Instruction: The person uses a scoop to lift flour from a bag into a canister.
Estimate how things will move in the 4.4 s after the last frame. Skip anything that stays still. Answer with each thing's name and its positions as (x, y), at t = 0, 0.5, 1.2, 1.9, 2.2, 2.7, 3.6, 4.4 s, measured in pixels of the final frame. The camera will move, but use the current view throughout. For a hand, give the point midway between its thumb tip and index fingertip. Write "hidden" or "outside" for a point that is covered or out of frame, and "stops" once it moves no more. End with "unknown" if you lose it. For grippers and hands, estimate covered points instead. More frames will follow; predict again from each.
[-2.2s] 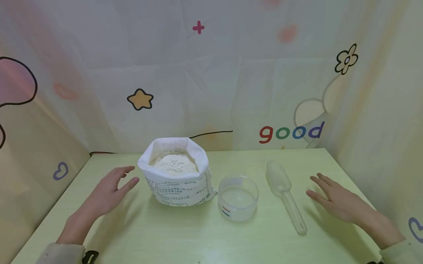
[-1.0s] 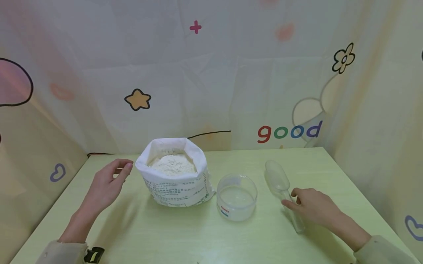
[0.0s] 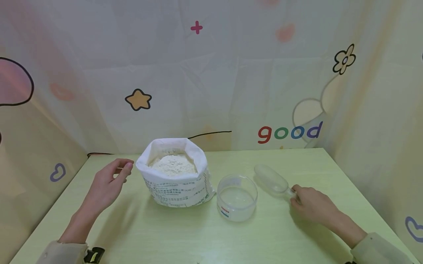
clear plastic scoop: (282, 188) (281, 187) (281, 185) (281, 181) (281, 180) (280, 176) (277, 169) (261, 154)
left hand: (141, 162) (140, 157) (143, 155) (146, 154) (146, 154) (147, 154) (151, 157) (151, 157)
right hand: (288, 191) (288, 193) (289, 186) (291, 182) (290, 181) (291, 177) (289, 169) (277, 153)

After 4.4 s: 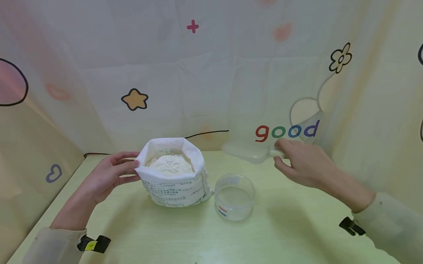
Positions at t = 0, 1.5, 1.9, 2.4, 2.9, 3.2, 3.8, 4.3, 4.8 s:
clear plastic scoop: (258, 153) (229, 145) (220, 144) (216, 147) (212, 149) (208, 150) (202, 153) (199, 156) (196, 158)
right hand: (274, 152) (246, 141) (240, 141) (238, 145) (235, 145) (232, 144) (223, 146) (220, 148) (216, 151)

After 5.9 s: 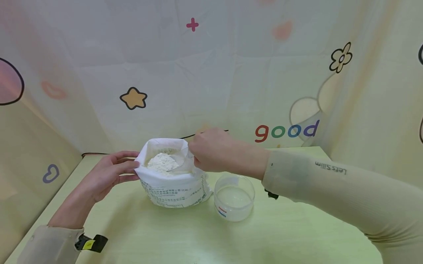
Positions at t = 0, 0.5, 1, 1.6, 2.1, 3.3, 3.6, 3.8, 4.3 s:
clear plastic scoop: (186, 159) (183, 159) (182, 159) (182, 160) (182, 159) (187, 154) (189, 152) (191, 150) (198, 146)
right hand: (205, 154) (201, 155) (198, 154) (200, 155) (200, 155) (209, 149) (212, 148) (214, 147) (220, 146)

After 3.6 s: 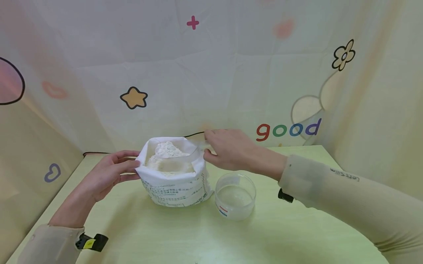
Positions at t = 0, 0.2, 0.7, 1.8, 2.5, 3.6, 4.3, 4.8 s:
clear plastic scoop: (190, 152) (192, 150) (199, 146) (220, 144) (232, 147) (254, 156) (259, 164) (264, 172)
right hand: (213, 148) (215, 147) (221, 145) (240, 144) (251, 148) (270, 156) (275, 165) (278, 171)

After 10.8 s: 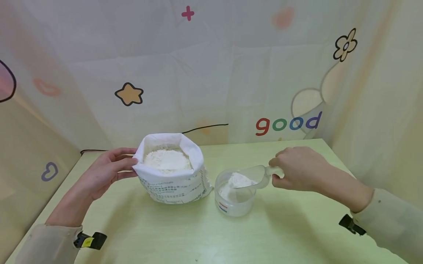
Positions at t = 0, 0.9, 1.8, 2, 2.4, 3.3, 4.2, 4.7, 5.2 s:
clear plastic scoop: (259, 175) (258, 171) (259, 173) (259, 172) (259, 174) (258, 172) (260, 171) (258, 167) (257, 156)
right hand: (274, 174) (273, 171) (274, 173) (274, 173) (276, 172) (274, 171) (276, 170) (274, 166) (271, 154)

